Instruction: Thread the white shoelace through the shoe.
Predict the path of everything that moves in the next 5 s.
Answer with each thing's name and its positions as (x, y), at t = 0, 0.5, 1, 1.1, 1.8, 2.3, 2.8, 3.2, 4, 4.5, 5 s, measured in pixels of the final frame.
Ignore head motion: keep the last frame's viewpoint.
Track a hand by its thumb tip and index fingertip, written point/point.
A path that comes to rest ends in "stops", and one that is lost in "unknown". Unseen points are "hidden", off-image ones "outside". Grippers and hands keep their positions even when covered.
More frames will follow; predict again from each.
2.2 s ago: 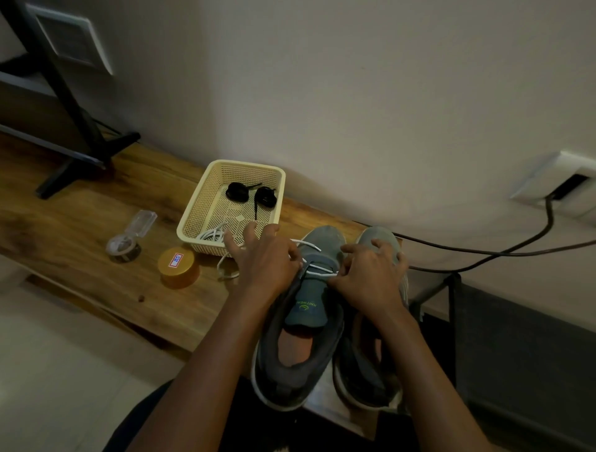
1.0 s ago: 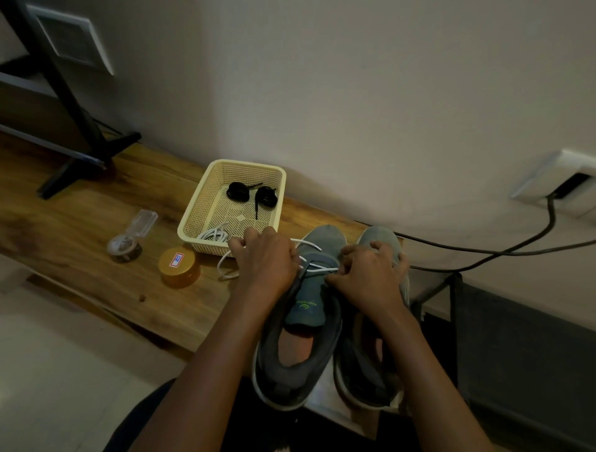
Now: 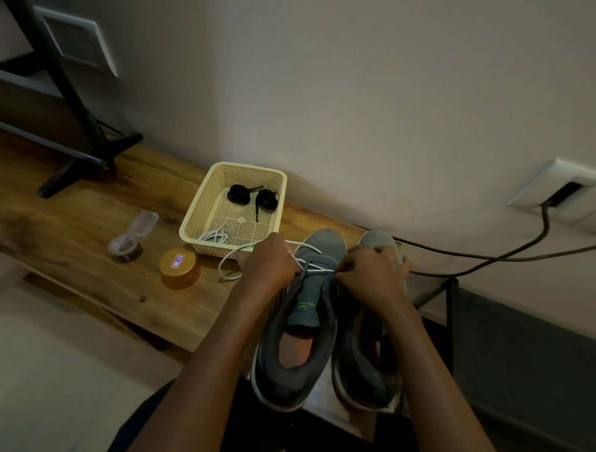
white shoelace: (303, 259) (284, 242) (294, 242) (310, 252) (324, 265) (322, 270) (325, 273) stops
left hand: (289, 256)/(290, 255) (301, 261)/(300, 270) (290, 264)/(293, 261) (292, 266)/(292, 261) (335, 233)/(335, 236) (318, 267)/(313, 263) (322, 271)/(317, 271) (324, 270)/(317, 258) (324, 267)/(319, 265) (325, 273)/(323, 270) (303, 277)/(321, 264)
right hand: (337, 269)/(336, 270) (314, 244)/(307, 243) (331, 236)/(328, 240) (339, 241)/(335, 244) (329, 243)/(340, 239) (341, 269)/(338, 273) (343, 274)/(339, 282) (341, 272)/(339, 278) (342, 274)/(340, 285) (335, 269)/(333, 276) (359, 255)/(357, 260)

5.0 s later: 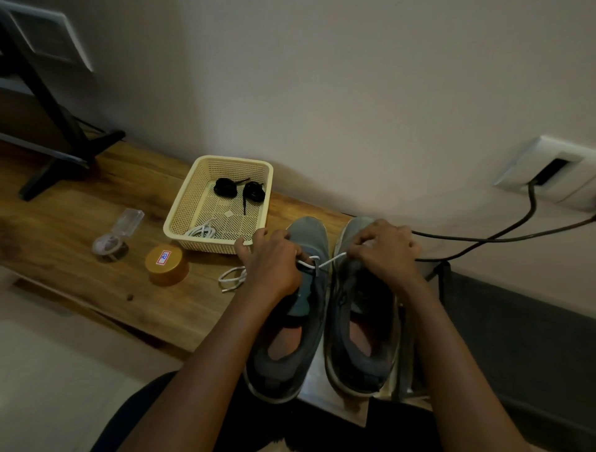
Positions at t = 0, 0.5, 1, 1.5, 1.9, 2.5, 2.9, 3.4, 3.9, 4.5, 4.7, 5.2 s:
left hand: (291, 268)/(310, 254) (327, 270)/(319, 250) (320, 272)/(314, 249) (318, 274)/(315, 249) (300, 259)/(285, 254) (286, 252)/(271, 243) (285, 252)/(275, 247) (288, 255)/(279, 250) (298, 253)/(293, 248) (313, 258)/(308, 252) (309, 257)/(305, 249) (308, 255)/(305, 250)
right hand: (346, 242)/(344, 248) (323, 260)/(324, 257) (341, 248)/(336, 247) (339, 248)/(337, 250) (323, 257)/(322, 252) (336, 252)/(328, 248) (358, 240)/(353, 240) (328, 252)/(326, 253) (319, 258)/(318, 257) (352, 249)/(348, 251) (326, 262)/(325, 256) (349, 249)/(344, 248)

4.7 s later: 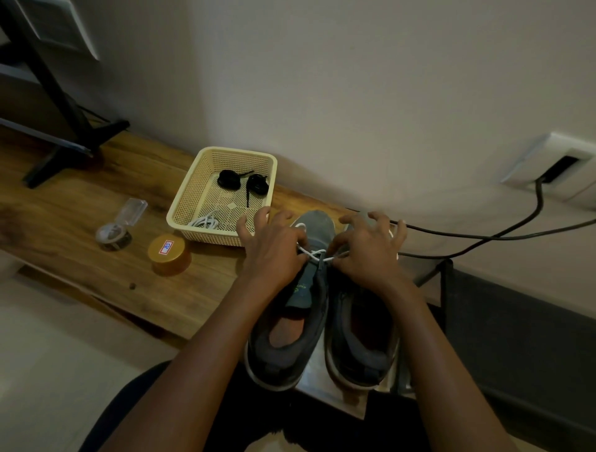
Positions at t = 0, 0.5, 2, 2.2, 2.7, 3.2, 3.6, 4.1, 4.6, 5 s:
white shoelace: (317, 255) (318, 254) (296, 243) (297, 245) (298, 243) (295, 242) (294, 248) (313, 252) (318, 255) (320, 255)
left hand: (312, 250)/(308, 242) (311, 248)/(308, 243) (259, 191)/(261, 172) (263, 190)/(258, 170) (272, 195)/(269, 187) (227, 184)/(234, 182) (243, 193)/(243, 191) (307, 245)/(301, 233) (314, 260)/(298, 252) (313, 252)/(294, 233)
right hand: (329, 256)/(328, 250) (352, 243)/(347, 242) (314, 241)/(313, 242) (315, 243)/(313, 245) (315, 241)/(314, 245) (317, 240)/(314, 245) (318, 241)/(316, 245) (324, 253)/(328, 253) (336, 253)/(340, 255) (338, 256)/(349, 260)

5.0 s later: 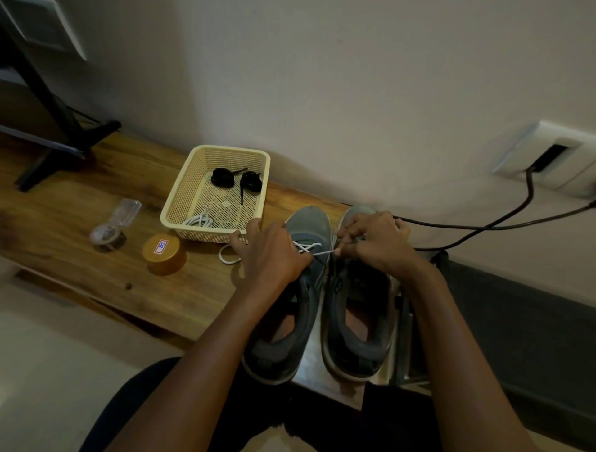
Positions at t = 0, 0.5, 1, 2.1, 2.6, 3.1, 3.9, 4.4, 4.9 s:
white shoelace: (314, 250) (321, 237) (329, 230) (314, 225) (304, 241) (312, 251) (286, 247) (279, 247) (278, 246)
left hand: (307, 247)/(288, 229) (320, 205)/(338, 177) (312, 156)/(323, 151) (242, 157)/(248, 152) (307, 188)/(305, 190) (298, 250)/(279, 252) (272, 246)/(275, 249) (277, 248)/(277, 253) (272, 247)/(278, 254)
right hand: (332, 251)/(342, 254) (323, 190)/(344, 207) (344, 135)/(341, 166) (345, 203)/(343, 238) (307, 187)/(305, 184) (371, 171)/(365, 168) (293, 242)/(294, 246) (292, 242)/(290, 244) (292, 246)/(284, 252)

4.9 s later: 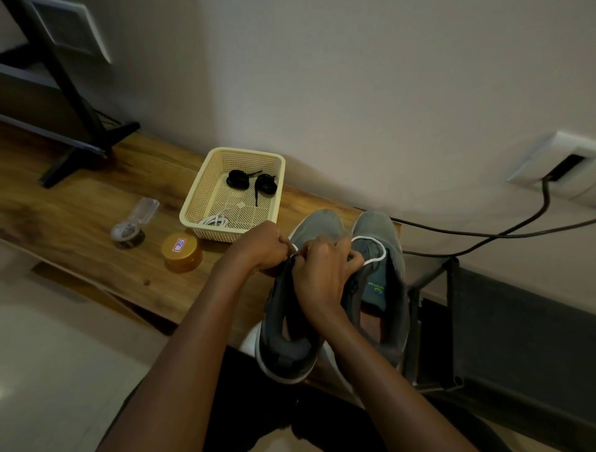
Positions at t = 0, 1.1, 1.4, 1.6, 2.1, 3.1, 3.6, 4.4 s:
white shoelace: (294, 248) (301, 250) (305, 251) (305, 251) (303, 246) (302, 243) (307, 245) (310, 245)
left hand: (287, 249)/(293, 256) (268, 240)/(276, 253) (293, 250)/(297, 246) (295, 246)/(292, 251) (302, 214)/(300, 224) (286, 214)/(293, 217) (292, 245)/(295, 246) (306, 231)/(303, 236)
right hand: (308, 247)/(300, 253) (319, 262)/(331, 270) (313, 266)/(330, 269) (315, 271)/(330, 272) (322, 244)/(332, 250) (325, 246)/(312, 243) (328, 240)/(331, 242) (326, 247)/(318, 235)

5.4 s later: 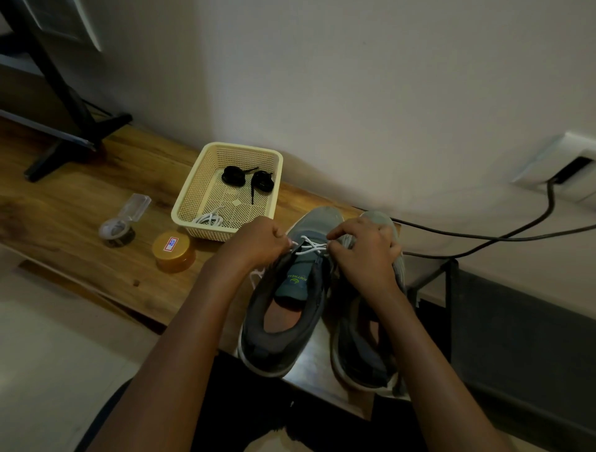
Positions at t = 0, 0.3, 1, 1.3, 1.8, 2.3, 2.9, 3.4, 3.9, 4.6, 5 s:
white shoelace: (305, 246) (304, 246) (299, 247) (302, 246) (309, 246) (312, 240) (300, 221) (299, 241) (318, 249) (314, 249) (314, 252)
left hand: (290, 238)/(283, 253) (289, 245)/(287, 252) (270, 224)/(277, 235) (285, 216)/(281, 239) (298, 212)/(300, 238) (297, 138)/(312, 165) (201, 115)/(208, 116) (107, 90)/(107, 83) (314, 241)/(317, 244) (311, 247)/(314, 233) (317, 261)/(308, 251)
right hand: (333, 238)/(326, 235) (333, 237)/(326, 235) (337, 237)/(328, 237) (336, 236)/(327, 237) (335, 236)/(327, 236) (315, 200)/(319, 201) (342, 222)/(335, 226) (320, 231)/(319, 221) (333, 243)/(332, 253) (330, 262)/(324, 268) (324, 266)/(320, 269)

